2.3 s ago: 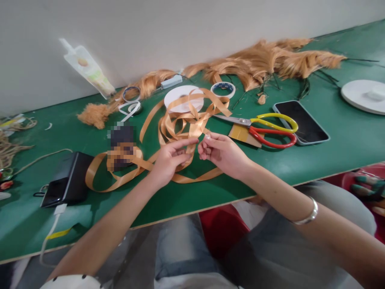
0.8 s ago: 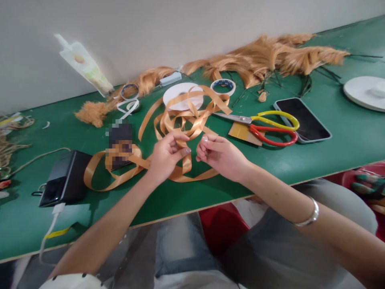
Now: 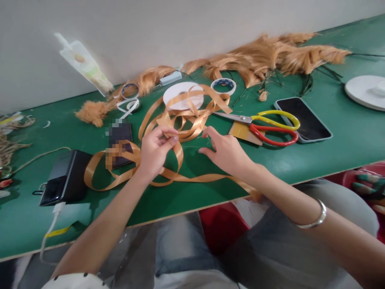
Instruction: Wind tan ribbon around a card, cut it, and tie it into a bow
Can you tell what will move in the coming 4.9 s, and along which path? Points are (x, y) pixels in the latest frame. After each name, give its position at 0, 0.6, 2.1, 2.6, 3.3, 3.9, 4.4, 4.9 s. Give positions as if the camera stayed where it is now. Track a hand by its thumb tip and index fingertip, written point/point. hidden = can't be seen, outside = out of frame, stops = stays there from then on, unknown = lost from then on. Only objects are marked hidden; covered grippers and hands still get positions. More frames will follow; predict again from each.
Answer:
tan satin ribbon: (180, 136) (180, 136) (181, 138) (183, 136) (183, 134) (184, 134) (185, 131) (187, 132)
left hand: (179, 137)/(176, 133) (175, 133)/(173, 132) (165, 128)/(164, 127) (156, 124)/(155, 123) (155, 123)/(154, 123) (148, 121)/(148, 120) (144, 120)/(145, 119) (152, 123)/(153, 116)
right hand: (201, 147)/(204, 143) (212, 121)/(221, 137) (219, 115)/(218, 127) (233, 98)/(218, 117) (226, 105)/(215, 118) (219, 128)/(218, 130) (229, 105)/(223, 115) (220, 111)/(218, 127)

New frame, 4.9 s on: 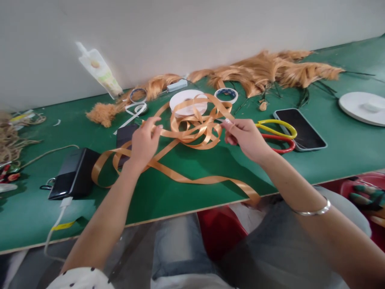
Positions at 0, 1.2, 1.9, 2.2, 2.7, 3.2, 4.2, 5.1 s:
tan satin ribbon: (191, 136) (200, 138) stops
left hand: (159, 126)/(161, 120) (213, 157)/(203, 166) (204, 158)/(196, 165) (202, 158)/(196, 165) (202, 158)/(195, 166) (202, 159)/(196, 166) (200, 159)/(195, 167) (190, 144)/(187, 144)
right hand: (223, 118)/(221, 133) (232, 116)/(227, 124) (233, 130)/(230, 132) (241, 111)/(232, 118) (242, 111)/(233, 117) (237, 138)/(229, 133) (238, 119)/(234, 125) (215, 154)/(218, 158)

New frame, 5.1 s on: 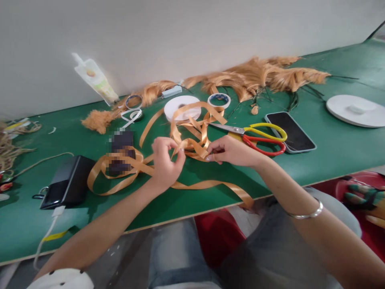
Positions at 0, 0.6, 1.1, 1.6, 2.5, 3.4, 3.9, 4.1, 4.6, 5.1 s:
tan satin ribbon: (191, 144) (187, 145) (185, 143) (185, 142) (186, 145) (183, 149) (184, 144) (184, 151) (191, 141) (187, 141)
left hand: (182, 149)/(179, 149) (195, 153)/(192, 168) (192, 150)/(183, 165) (195, 151)/(188, 165) (180, 139)/(178, 157) (169, 135)/(170, 150) (160, 133)/(165, 147) (158, 133)/(164, 149) (196, 158)/(187, 160) (182, 144)/(181, 161)
right hand: (207, 159)/(210, 162) (195, 159)/(196, 168) (202, 154)/(212, 160) (204, 141)/(201, 143) (213, 128)/(205, 134) (201, 148)/(200, 148) (225, 118)/(213, 121) (204, 148)/(196, 141) (191, 155)/(195, 159) (201, 157)/(198, 155)

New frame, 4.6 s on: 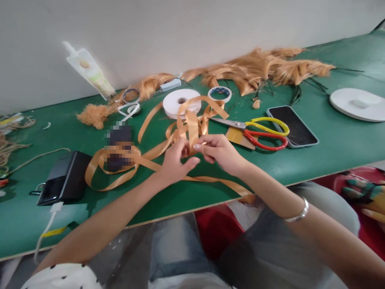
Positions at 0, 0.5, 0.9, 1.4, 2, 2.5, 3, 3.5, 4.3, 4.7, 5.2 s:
tan satin ribbon: (191, 135) (187, 135) (187, 134) (186, 135) (186, 136) (187, 140) (186, 142) (192, 136) (188, 138) stops
left hand: (197, 152)/(187, 155) (183, 139)/(182, 157) (183, 138)/(182, 155) (177, 136)/(177, 154) (174, 135)/(173, 153) (173, 136)/(174, 154) (173, 142)/(177, 152) (189, 144)/(186, 155) (178, 137)/(179, 154) (179, 136)/(179, 154) (179, 135)/(176, 152)
right hand: (192, 149)/(195, 154) (202, 152)/(199, 150) (209, 127)/(198, 126) (213, 122)/(203, 121) (217, 118)/(203, 118) (212, 126)/(204, 128) (187, 164)/(190, 170) (193, 152)/(193, 148) (205, 149)/(202, 145) (214, 123)/(203, 129) (233, 108)/(224, 108)

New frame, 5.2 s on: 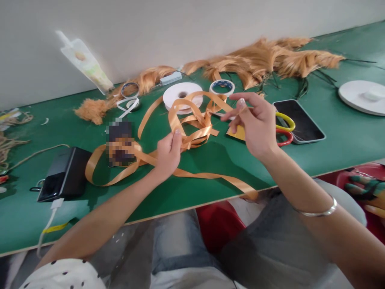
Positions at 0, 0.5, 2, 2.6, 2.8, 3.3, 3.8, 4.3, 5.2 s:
tan satin ribbon: (191, 136) (187, 140) (195, 135) (198, 140) (200, 135) (199, 138) (199, 139) (198, 135) (194, 134)
left hand: (180, 130)/(177, 148) (163, 128)/(173, 145) (188, 134)/(192, 139) (192, 139)/(190, 134) (196, 142)/(192, 132) (196, 149)/(192, 148) (196, 156)/(198, 153) (188, 144)/(198, 136) (188, 140)/(190, 121)
right hand: (238, 101)/(228, 101) (223, 126)/(218, 127) (194, 154)/(192, 148) (199, 148)/(198, 149) (201, 140)/(198, 142) (208, 141)/(204, 134) (209, 134)/(209, 133) (202, 142)/(207, 150) (209, 128)/(209, 130)

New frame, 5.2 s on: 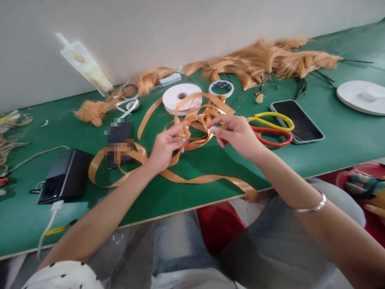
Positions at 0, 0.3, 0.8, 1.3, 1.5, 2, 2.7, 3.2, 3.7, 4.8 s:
left hand: (188, 141)/(190, 122) (190, 144)/(192, 123) (191, 145)/(197, 129) (190, 143)/(195, 127) (191, 139)/(194, 133) (191, 139)/(190, 137) (185, 133)/(183, 132) (185, 133)/(188, 130) (187, 139)/(190, 128) (194, 148)/(201, 133)
right hand: (209, 129)/(209, 131) (210, 138)/(206, 136) (210, 142)/(205, 142) (205, 147)/(197, 150) (205, 146)/(199, 148) (202, 152)/(199, 160) (202, 157)/(199, 165) (205, 148)/(200, 145) (210, 153)/(200, 151) (198, 144)/(201, 146)

